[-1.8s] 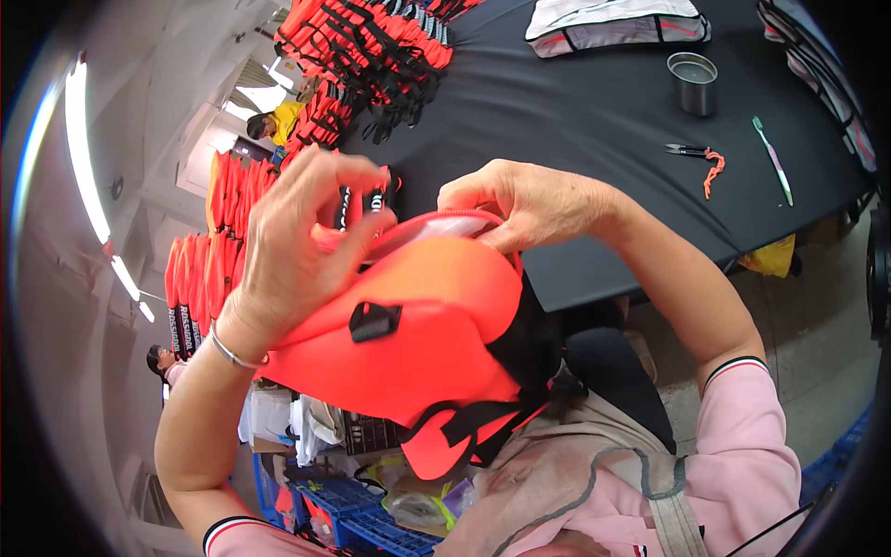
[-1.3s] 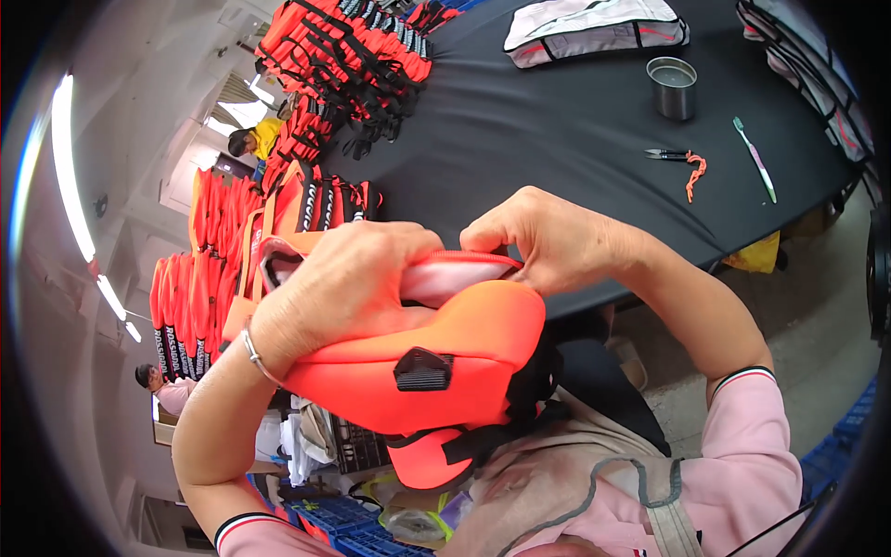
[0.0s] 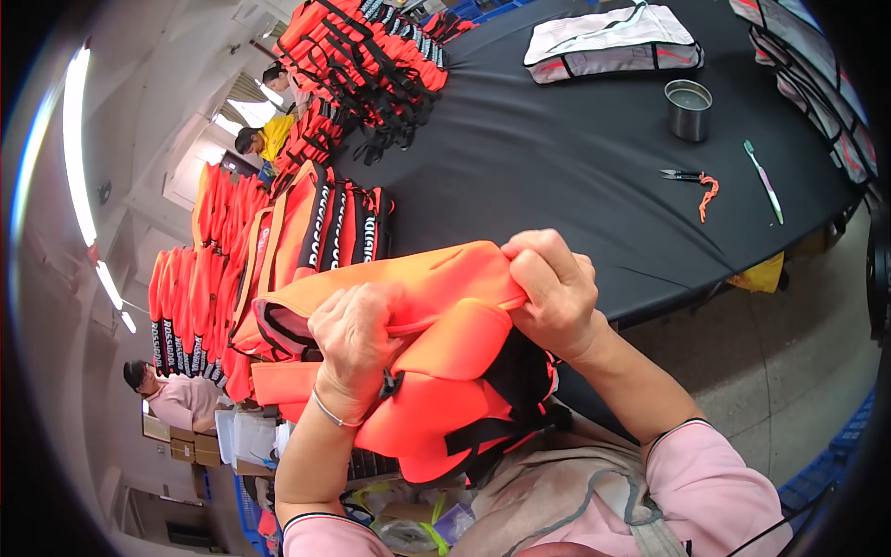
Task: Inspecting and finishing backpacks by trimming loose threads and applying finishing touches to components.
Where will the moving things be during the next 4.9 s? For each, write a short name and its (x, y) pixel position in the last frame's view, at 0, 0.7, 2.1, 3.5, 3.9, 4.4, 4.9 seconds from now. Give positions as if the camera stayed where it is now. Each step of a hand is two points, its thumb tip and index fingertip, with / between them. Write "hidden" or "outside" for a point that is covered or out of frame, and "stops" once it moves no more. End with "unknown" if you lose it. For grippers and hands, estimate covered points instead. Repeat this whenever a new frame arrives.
neon orange backpack with black trim: (425, 355) (430, 370) (477, 349) (462, 329) (455, 361) (452, 387) (481, 323)
left hand: (409, 299)/(398, 301) (407, 295)/(415, 256) (350, 254)/(364, 243) (347, 222)/(336, 215) (357, 268)/(340, 267) (373, 311)/(348, 291) (365, 283)/(290, 235)
right hand: (499, 274)/(514, 266) (487, 295)/(477, 257) (499, 149)/(449, 67) (368, 160)/(360, 160) (416, 223)/(421, 245) (439, 263)/(422, 271) (385, 105)/(379, 100)

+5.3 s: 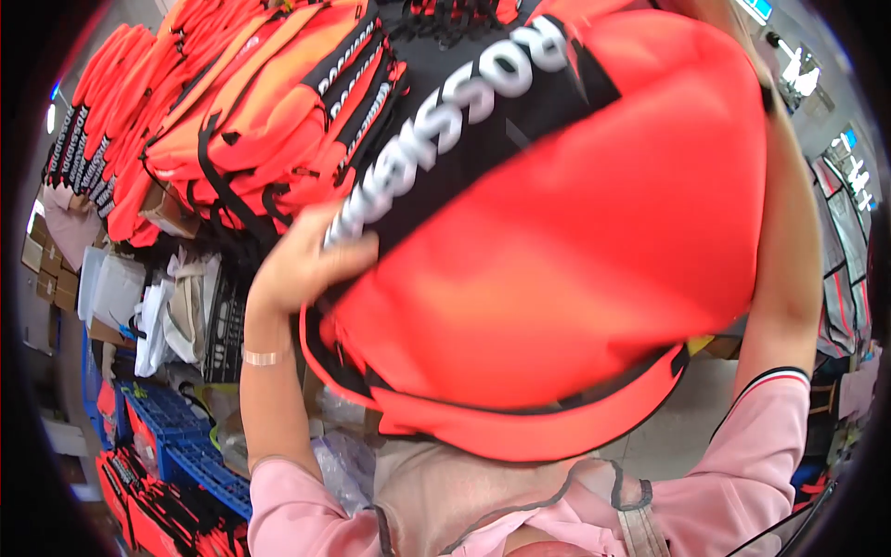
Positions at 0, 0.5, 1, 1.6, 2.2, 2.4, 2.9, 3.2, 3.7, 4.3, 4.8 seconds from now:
neon orange backpack with black trim: (543, 251) (484, 253) (489, 267) (508, 267) (490, 236) (497, 241) (514, 229) (511, 153) (492, 139) (485, 224) (502, 227)
left hand: (381, 252)/(385, 213) (328, 233)/(351, 223) (365, 344)/(367, 323) (362, 434)/(355, 437) (452, 377)/(472, 325) (468, 380)/(478, 347) (500, 250)/(487, 207) (552, 106)/(539, 46) (492, 163)/(531, 89) (473, 332)/(482, 316) (517, 338)/(527, 291)
right hand: outside (534, 237)/(525, 207) (543, 354)/(540, 337) (490, 387)/(471, 349) (524, 276)/(529, 292) (542, 385)/(549, 356) (609, 276)/(639, 226) (585, 275)/(625, 214) (572, 157)/(570, 121) (548, 345)/(547, 318) (512, 264)/(546, 274)

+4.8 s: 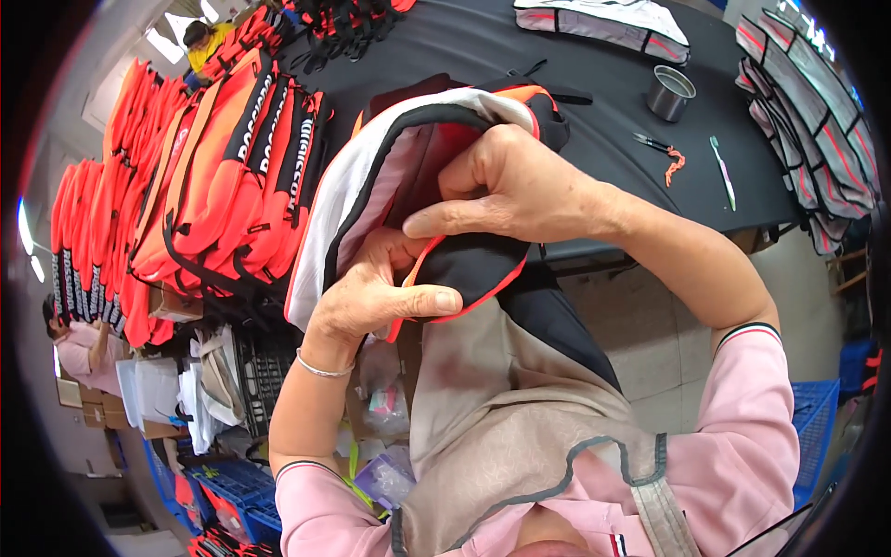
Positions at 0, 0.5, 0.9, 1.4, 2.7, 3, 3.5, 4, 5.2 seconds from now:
neon orange backpack with black trim: (425, 202) (411, 164) (385, 78) (449, 78) (487, 203) (496, 173) (536, 182) (533, 200) (487, 259)
left hand: (460, 307)/(472, 254) (409, 264)/(391, 196) (281, 184)/(269, 160) (335, 98)/(282, 63) (494, 338)/(517, 302) (521, 251)/(532, 284) (640, 280)/(642, 252) (416, 294)/(363, 267) (420, 201)/(410, 190)
right hand: (416, 238)/(475, 232) (426, 79)/(455, 95) (441, 7)/outside (502, 44)/outside (498, 269)/(491, 244) (507, 254)/(505, 224) (661, 266)/(687, 212) (690, 184)/(662, 121) (515, 99)/(512, 97)

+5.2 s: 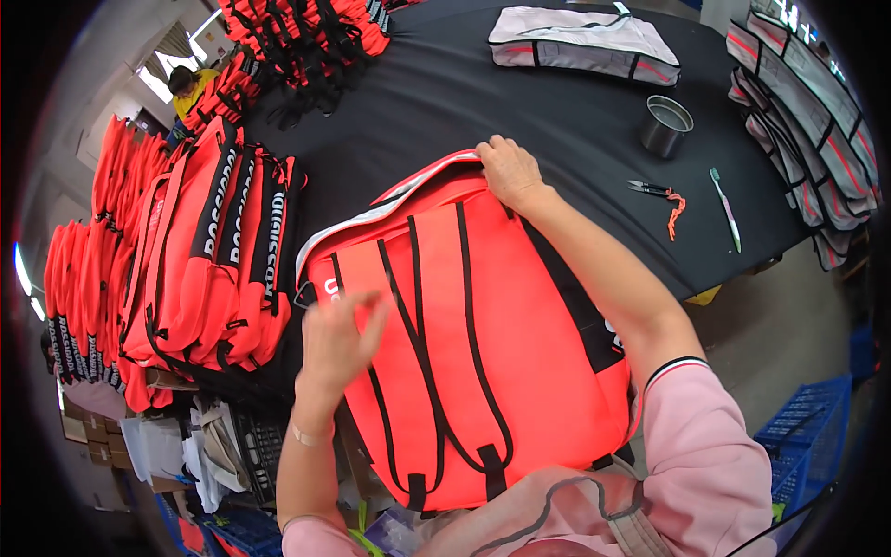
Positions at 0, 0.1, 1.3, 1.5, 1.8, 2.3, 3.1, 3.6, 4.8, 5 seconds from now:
neon orange backpack with black trim: (473, 334) (464, 332) (466, 406) (461, 410) (482, 397) (484, 396) (497, 395) (454, 378) (438, 369) (425, 391)
left hand: (389, 305)/(378, 291) (411, 213)/(408, 185) (424, 365)/(419, 374) (436, 389)/(444, 341) (441, 376)/(447, 332) (450, 406)/(445, 363) (458, 373)/(455, 364) (333, 255)/(322, 210) (287, 242)/(302, 238) (279, 282)/(304, 271)
right hand: (488, 161)/(485, 158) (479, 162)/(473, 163) (439, 365)/(436, 368) (406, 317)/(423, 300) (419, 285)/(460, 261) (389, 291)/(421, 283) (411, 296)/(413, 278) (528, 303)/(530, 301) (293, 279)/(290, 241) (300, 295)/(310, 264)

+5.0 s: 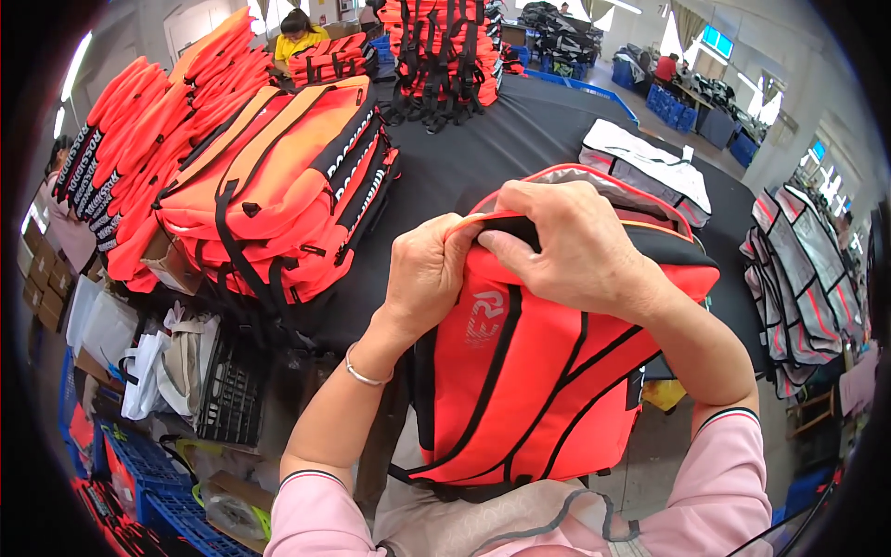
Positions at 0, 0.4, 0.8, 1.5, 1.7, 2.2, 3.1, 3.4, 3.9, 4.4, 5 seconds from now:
neon orange backpack with black trim: (550, 334) (560, 357) (577, 345) (573, 344) (561, 344) (554, 348) (485, 361) (499, 345) (489, 351) (515, 350) (507, 355)
thread snips with orange cord: (664, 296) (664, 296) (664, 296) (664, 296) (664, 296) (664, 296) (664, 296) (664, 296) (664, 296) (658, 296) (599, 259)
left hand: (474, 222)/(483, 228) (479, 245)/(529, 261) (528, 299)/(542, 264) (476, 225)/(512, 238) (448, 210)/(487, 235) (493, 260)/(490, 252) (388, 297)/(395, 274) (403, 238)/(403, 215) (450, 250)/(441, 213) (536, 298)/(535, 252) (566, 413)/(579, 376)
right hand: (508, 235)/(521, 222) (513, 242)/(511, 269) (528, 201)/(568, 226) (501, 197)/(510, 196) (488, 247)/(490, 228) (487, 227)/(511, 235) (548, 345)/(545, 319) (508, 269)/(501, 264) (478, 237)/(483, 219) (654, 299)/(658, 285) (577, 264)/(590, 256)

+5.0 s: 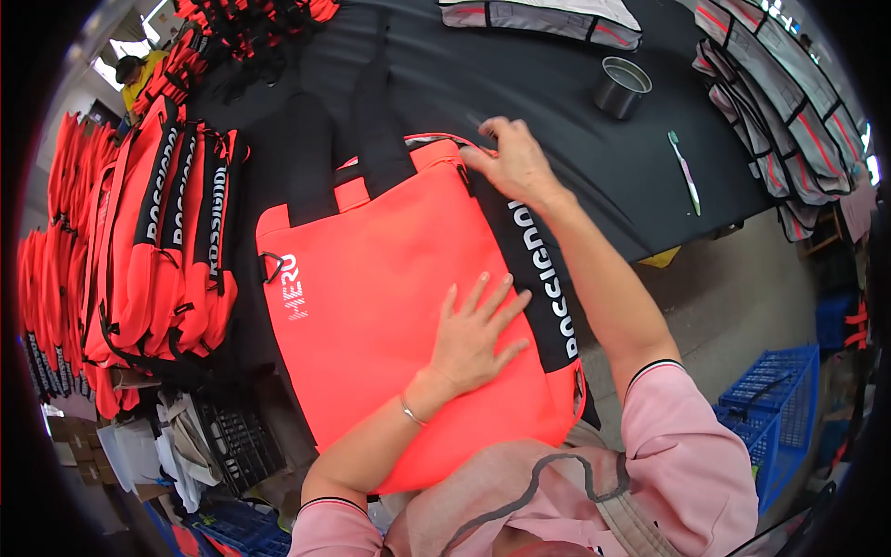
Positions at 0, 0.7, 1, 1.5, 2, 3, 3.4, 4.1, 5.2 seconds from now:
thread snips with orange cord: (487, 136) (474, 174) (479, 151) (463, 137) (464, 142) (420, 177) (461, 115) (418, 169) (365, 195)
left hand: (523, 341)/(524, 292) (449, 223)/(427, 190) (448, 235)/(426, 207) (428, 217)/(416, 205) (435, 197)/(429, 199) (407, 192)/(404, 199) (501, 275)/(485, 277) (334, 249)/(329, 245) (333, 212)/(326, 210)
right hand: (470, 149)/(488, 130) (471, 181)/(481, 168) (487, 158)/(494, 151) (447, 172)/(471, 142) (453, 171)/(471, 145) (433, 181)/(433, 166) (460, 124)/(467, 110) (410, 179)/(413, 176) (363, 203)/(374, 188)

